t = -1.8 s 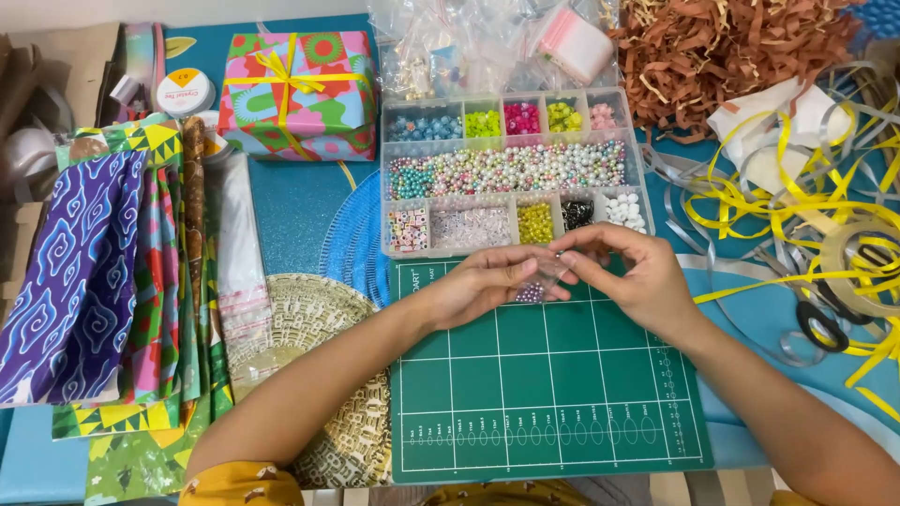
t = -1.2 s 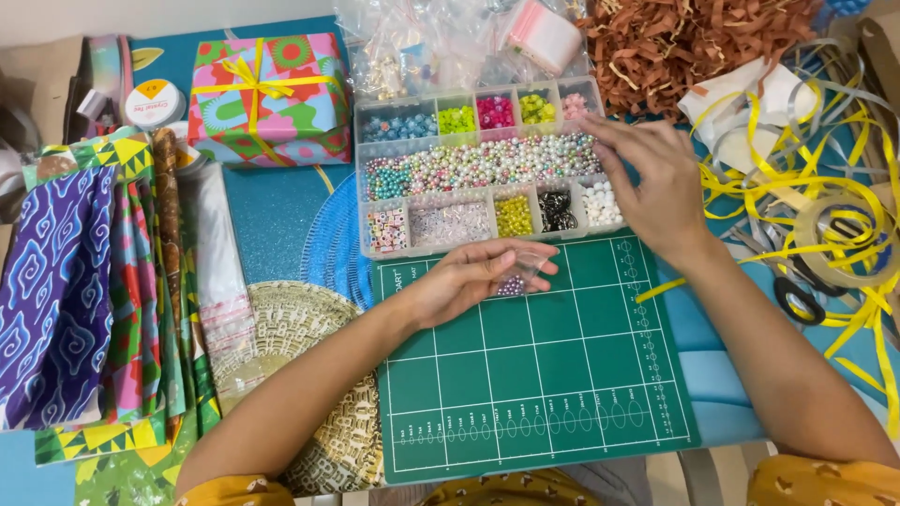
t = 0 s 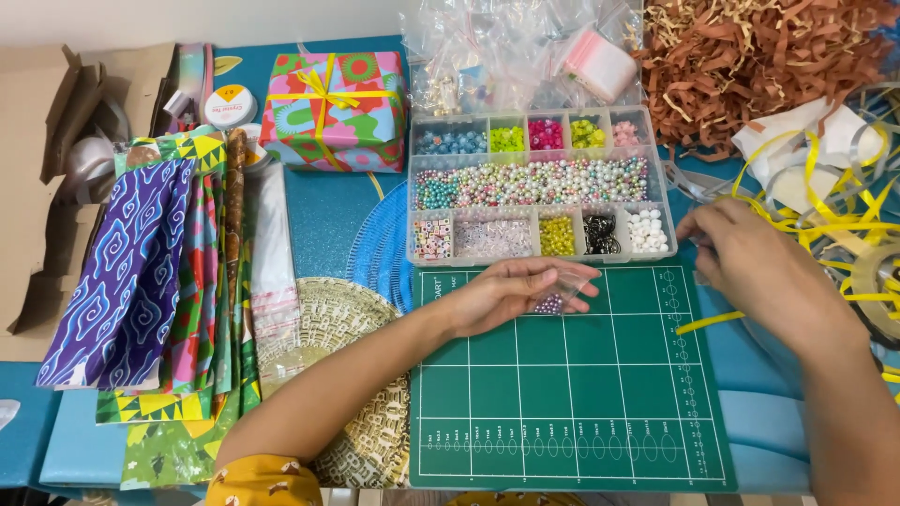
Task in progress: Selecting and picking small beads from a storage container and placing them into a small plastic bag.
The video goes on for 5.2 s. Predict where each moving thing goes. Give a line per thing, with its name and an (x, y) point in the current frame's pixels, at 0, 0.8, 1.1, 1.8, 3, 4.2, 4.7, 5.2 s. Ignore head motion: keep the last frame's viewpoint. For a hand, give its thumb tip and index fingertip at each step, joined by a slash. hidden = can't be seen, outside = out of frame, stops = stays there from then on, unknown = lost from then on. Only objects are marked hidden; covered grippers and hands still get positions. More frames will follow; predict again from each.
right hand: (708, 255)/(686, 241) (600, 280)/(596, 270) (596, 281)/(598, 270) (680, 150)/(685, 139) (644, 186)/(641, 179) (654, 185)/(654, 193) (673, 191)/(652, 205) (665, 188)/(659, 202)

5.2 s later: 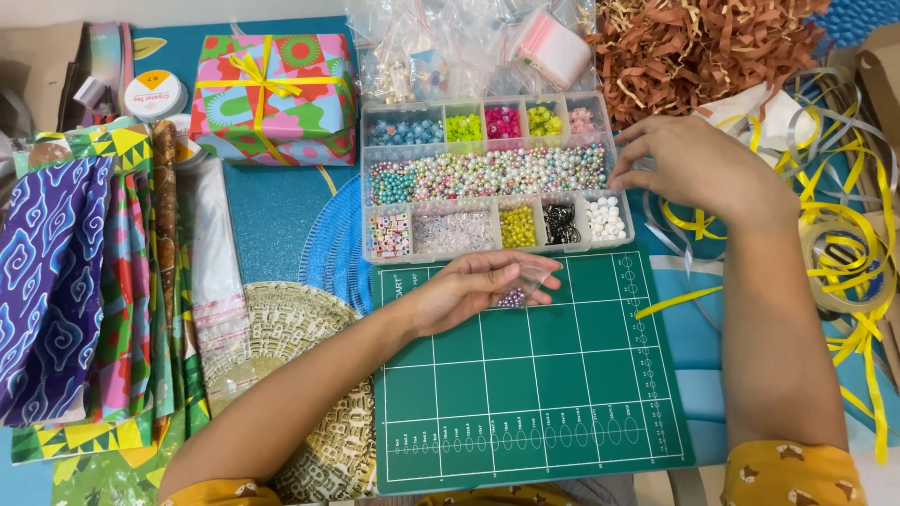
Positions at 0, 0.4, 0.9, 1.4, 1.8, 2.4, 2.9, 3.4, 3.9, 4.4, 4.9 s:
right hand: (621, 178)/(616, 191) (607, 185)/(602, 189) (534, 265)/(536, 265) (534, 263)/(529, 260) (534, 260)/(526, 262) (610, 144)/(600, 137) (600, 170)/(597, 164) (599, 173)/(595, 168) (586, 183)/(599, 169) (586, 185)/(582, 182) (540, 256)/(530, 261)

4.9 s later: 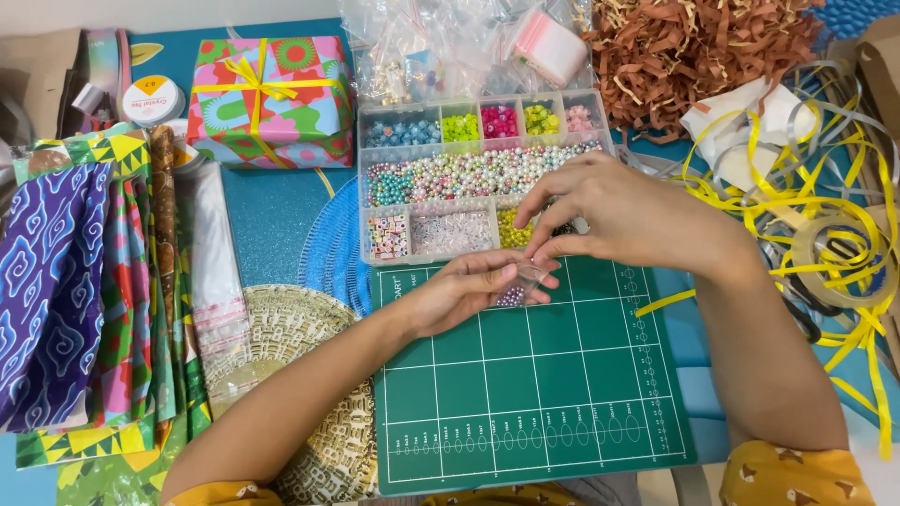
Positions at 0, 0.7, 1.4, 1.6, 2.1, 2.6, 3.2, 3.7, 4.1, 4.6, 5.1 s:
right hand: (539, 255)/(528, 260) (536, 259)/(525, 262) (582, 174)/(569, 167) (624, 140)/(614, 139) (590, 159)/(608, 159) (628, 156)/(577, 168) (621, 157)/(616, 150) (594, 174)/(581, 163) (583, 174)/(585, 163) (574, 170)/(579, 164) (560, 243)/(562, 230)

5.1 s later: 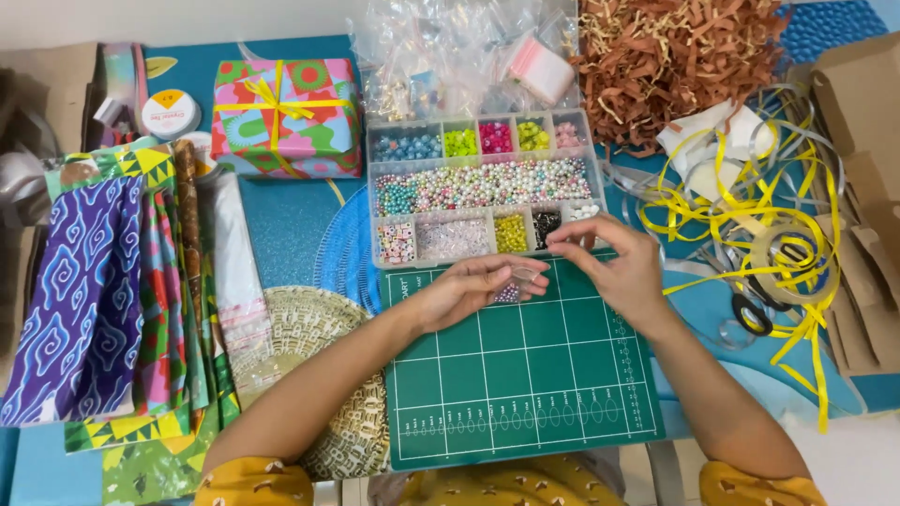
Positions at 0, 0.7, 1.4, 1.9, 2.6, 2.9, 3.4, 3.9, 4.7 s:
right hand: (551, 250)/(552, 239) (536, 270)/(532, 263) (574, 172)/(573, 171) (561, 188)/(564, 176) (579, 199)/(584, 195) (584, 190)/(595, 188) (545, 259)/(535, 258) (542, 263)/(531, 261) (576, 196)/(565, 198)

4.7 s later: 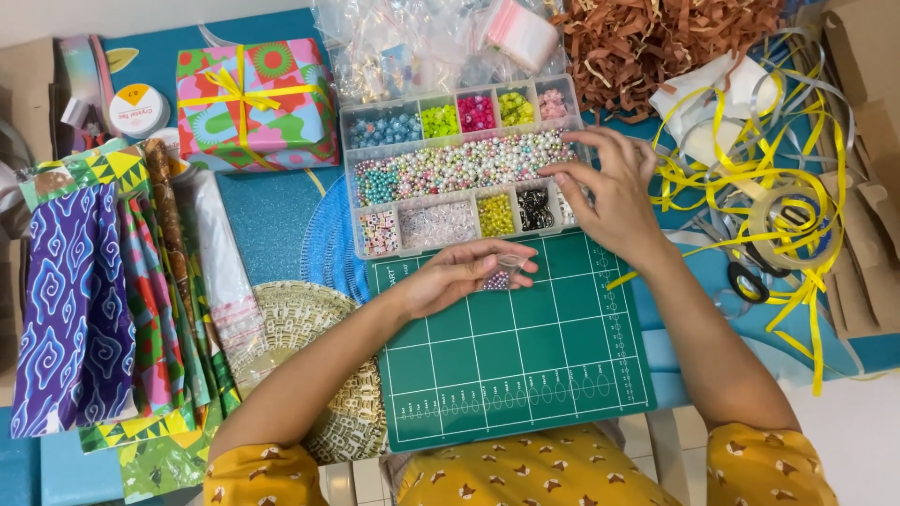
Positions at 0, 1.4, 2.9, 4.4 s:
right hand: (558, 175)/(548, 176) (574, 166)/(567, 175) (576, 167)/(572, 176) (578, 168)/(584, 173)

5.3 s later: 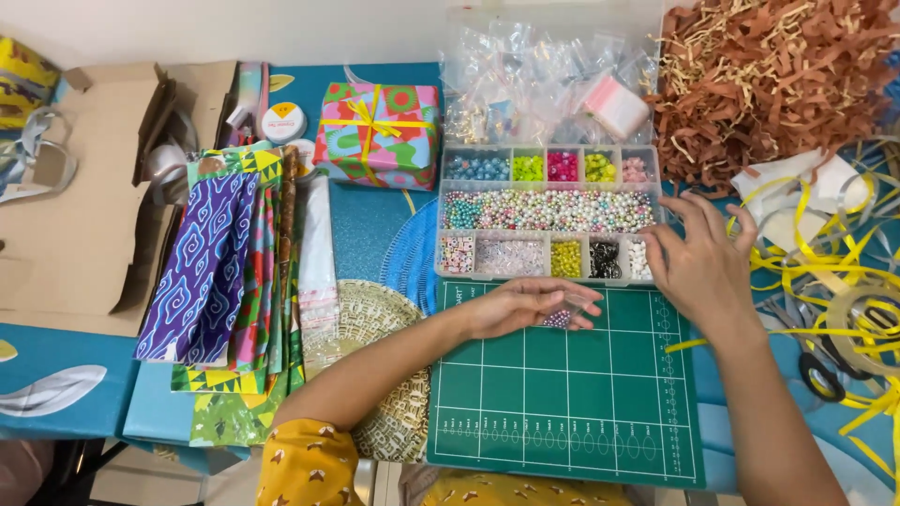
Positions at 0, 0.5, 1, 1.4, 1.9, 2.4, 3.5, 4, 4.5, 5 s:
right hand: (650, 235)/(651, 238) (648, 238)/(649, 241) (642, 239)/(649, 241) (642, 236)/(646, 239) (643, 236)/(644, 240) (645, 235)/(642, 239) (631, 230)/(632, 225) (625, 231)/(628, 226) (622, 211)/(628, 204) (591, 297)/(589, 293)

